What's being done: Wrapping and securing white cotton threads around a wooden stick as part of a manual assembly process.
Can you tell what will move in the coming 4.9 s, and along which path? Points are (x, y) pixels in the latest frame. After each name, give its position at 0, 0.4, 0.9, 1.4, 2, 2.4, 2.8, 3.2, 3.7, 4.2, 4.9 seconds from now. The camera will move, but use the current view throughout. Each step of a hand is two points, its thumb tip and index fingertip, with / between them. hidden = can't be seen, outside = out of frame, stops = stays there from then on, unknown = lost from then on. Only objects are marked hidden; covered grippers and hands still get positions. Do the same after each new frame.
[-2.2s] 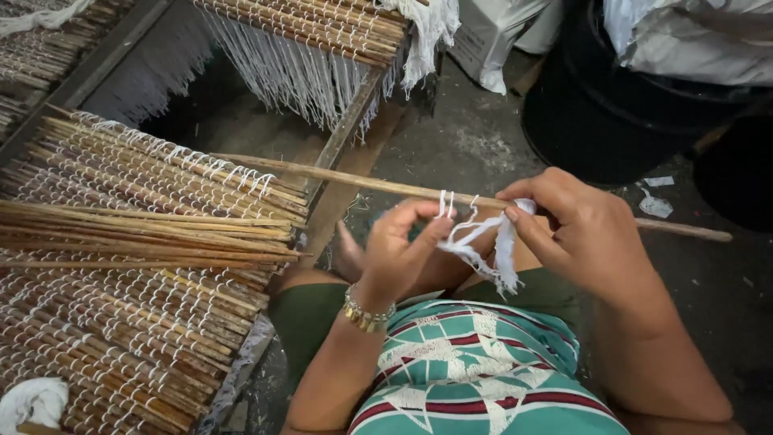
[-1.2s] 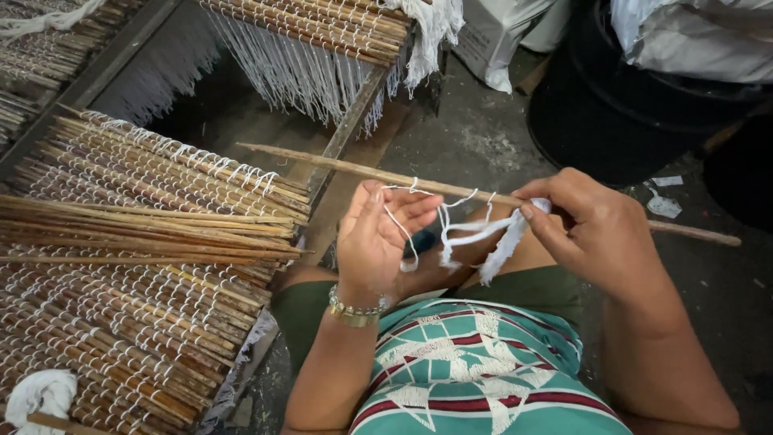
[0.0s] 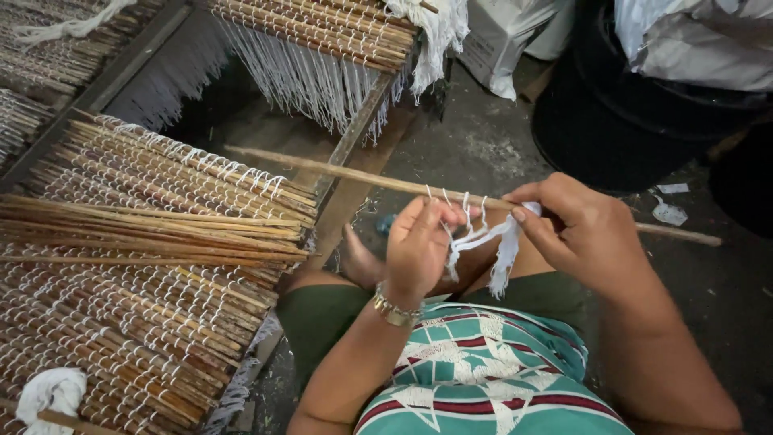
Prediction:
brown wooden stick: (473, 199) (490, 191) (521, 158) (567, 54) (524, 158) (427, 168) (402, 164) (394, 168) (386, 158) stops
bundle of white cotton threads: (507, 245) (490, 240) (526, 218) (600, 152) (528, 224) (513, 241) (516, 243) (518, 244) (516, 253) (511, 243) (511, 247)
left hand: (436, 208)/(451, 220) (325, 187)/(337, 179) (342, 177)/(358, 185) (394, 211)/(404, 211) (454, 181)/(465, 179) (481, 180)/(492, 174) (504, 210)/(506, 205) (501, 209)/(509, 220) (507, 215)/(520, 213) (517, 220)/(516, 209) (512, 221)/(521, 212)
right hand: (519, 214)/(509, 202) (520, 203)/(511, 193) (571, 168)/(562, 158) (660, 68)/(655, 60) (569, 173)/(563, 154) (578, 198)/(560, 187) (571, 209)/(546, 194) (533, 207)/(551, 210) (519, 213)/(540, 202) (544, 195)/(545, 204) (523, 210)/(541, 201)

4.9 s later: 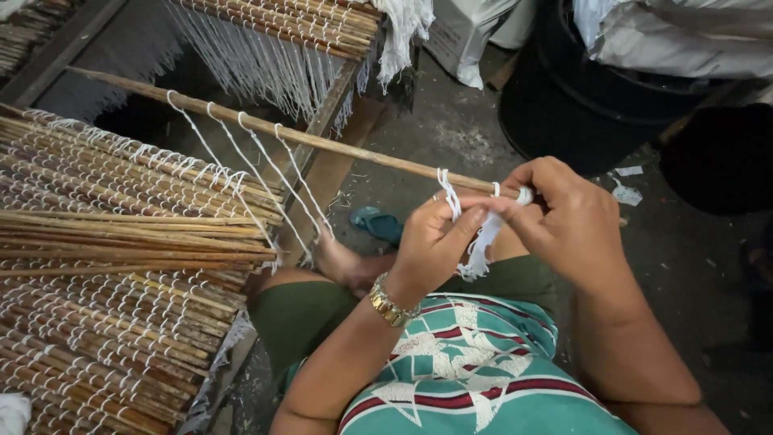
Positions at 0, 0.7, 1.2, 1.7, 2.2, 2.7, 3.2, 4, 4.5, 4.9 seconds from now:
brown wooden stick: (350, 150) (353, 155) (396, 154) (394, 155) (399, 152) (402, 147) (403, 153) (472, 78) (554, 47) (493, 123)
bundle of white cotton threads: (483, 238) (478, 238) (508, 237) (504, 237) (512, 236) (511, 235) (495, 236) (562, 165) (609, 157) (568, 205)
left hand: (483, 212)/(491, 202) (474, 187)/(476, 187) (395, 175)/(407, 174) (410, 177)/(429, 179) (436, 199)/(434, 178) (400, 171)/(411, 172) (324, 166)/(342, 167) (362, 218)/(373, 239) (446, 236)/(448, 238) (440, 148)/(454, 102)
right hand: (494, 201)/(510, 191) (484, 198)/(510, 196) (512, 180)/(531, 192) (513, 181)/(532, 191) (521, 180)/(541, 190) (524, 177)/(543, 189) (505, 183)/(523, 181) (590, 86)/(611, 94) (660, 80)/(684, 87) (587, 144)/(614, 145)

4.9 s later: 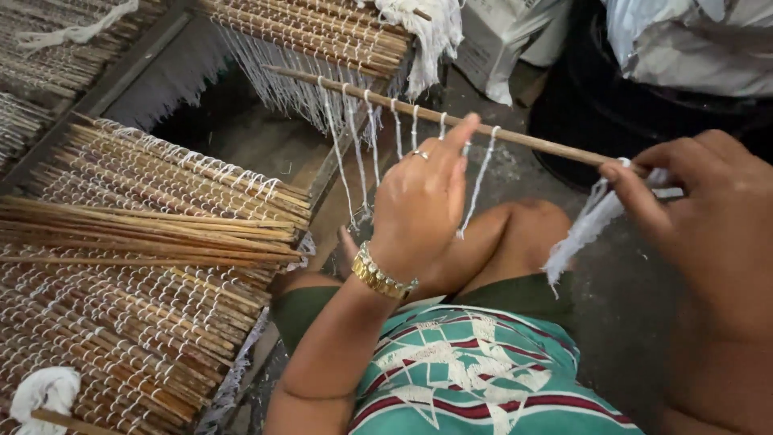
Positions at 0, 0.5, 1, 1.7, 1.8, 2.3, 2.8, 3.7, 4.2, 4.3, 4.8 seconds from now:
brown wooden stick: (513, 138) (411, 149) (362, 135) (321, 125) (323, 120) (308, 144) (312, 128) (312, 143) (294, 117) (304, 115) (407, 69)
bundle of white cotton threads: (588, 221) (537, 239) (533, 244) (514, 248) (515, 249) (506, 247) (523, 239) (513, 242) (503, 235) (497, 232) (551, 193)
left hand: (458, 160)/(473, 117) (492, 171)/(509, 167) (512, 200)/(524, 193) (520, 211)/(530, 222) (509, 206)/(520, 220) (464, 205)/(468, 219) (525, 221)/(530, 221) (424, 183)/(424, 187) (437, 182)/(444, 210) (411, 171)/(418, 203) (388, 191)/(407, 220)
right hand: (608, 160)/(637, 162) (585, 200)/(574, 188) (560, 205)/(575, 206) (556, 205)/(556, 197) (573, 206)/(557, 191) (557, 216)/(545, 201) (564, 205)/(542, 188) (577, 202)/(549, 194) (532, 199)/(528, 192) (530, 197)/(525, 192) (619, 129)/(616, 125)

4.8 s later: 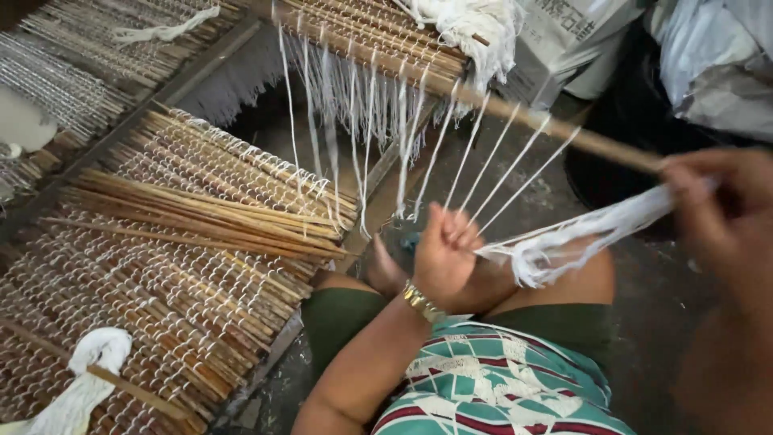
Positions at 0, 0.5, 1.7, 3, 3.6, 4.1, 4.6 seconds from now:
brown wooden stick: (465, 94) (474, 76) (365, 133) (338, 100) (322, 95) outside (341, 11)
bundle of white cotton threads: (598, 227) (635, 211) (545, 241) (584, 283) stops
left hand: (432, 207)/(448, 237) (558, 227)/(572, 212) (516, 201)/(531, 197) (552, 195)/(555, 187) (486, 167)/(503, 193) (416, 219)/(425, 244) (424, 278)/(429, 289)
right hand: (677, 172)/(673, 167) (718, 149)/(689, 144) (568, 208)/(589, 212) (576, 185)/(564, 164) (570, 170)/(559, 157) (552, 1)/outside unknown

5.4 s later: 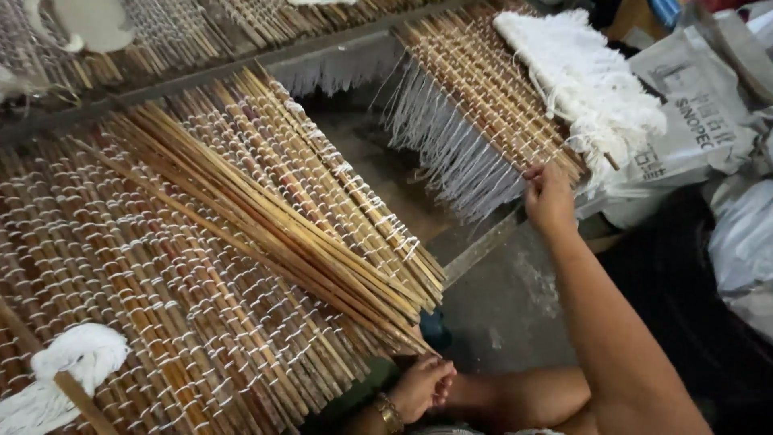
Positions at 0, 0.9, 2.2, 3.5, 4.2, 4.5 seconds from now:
pale yellow wooden stick: hidden hidden outside outside outside (647, 376)
left hand: (451, 363)/(452, 374) (447, 354)/(448, 365) outside (623, 341)/(647, 331) (642, 386)/(647, 381) (579, 327)/(581, 304)
right hand: (533, 183)/(529, 179) (376, 281)/(366, 267) outside outside outside/(648, 408) (706, 426)/(690, 394)

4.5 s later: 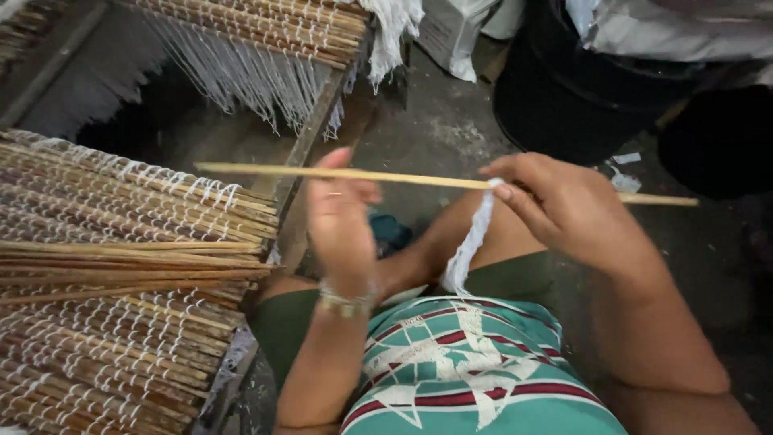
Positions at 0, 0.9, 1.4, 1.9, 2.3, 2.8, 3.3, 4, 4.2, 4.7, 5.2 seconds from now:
bundle of white cotton threads: (472, 239) (438, 232) (451, 253) (453, 229) (456, 245) (444, 258) (433, 240) (425, 252) (424, 254) (431, 245) (428, 236)
pale yellow wooden stick: (447, 182) (421, 182) (395, 181) (388, 185) (379, 183) (392, 179) (389, 179) (418, 179) (429, 177) (399, 168) (465, 156)
left hand: (359, 183)/(364, 161) (427, 197)/(432, 199) (449, 209)/(450, 202) (461, 213)/(459, 210) (461, 211)/(459, 210) (456, 212)/(441, 210) (439, 199)/(444, 196) (413, 192)/(396, 192) (388, 184)/(382, 179) (389, 180)/(395, 206) (274, 171)/(284, 165)
right hand: (496, 192)/(487, 173) (486, 193)/(483, 185) (468, 200)/(476, 191) (467, 198)/(475, 189) (461, 202)/(474, 188) (475, 184)/(464, 181) (472, 191)/(468, 175) (479, 188)/(474, 178) (486, 187)/(482, 179) (471, 183)/(465, 175) (506, 163)/(503, 158)

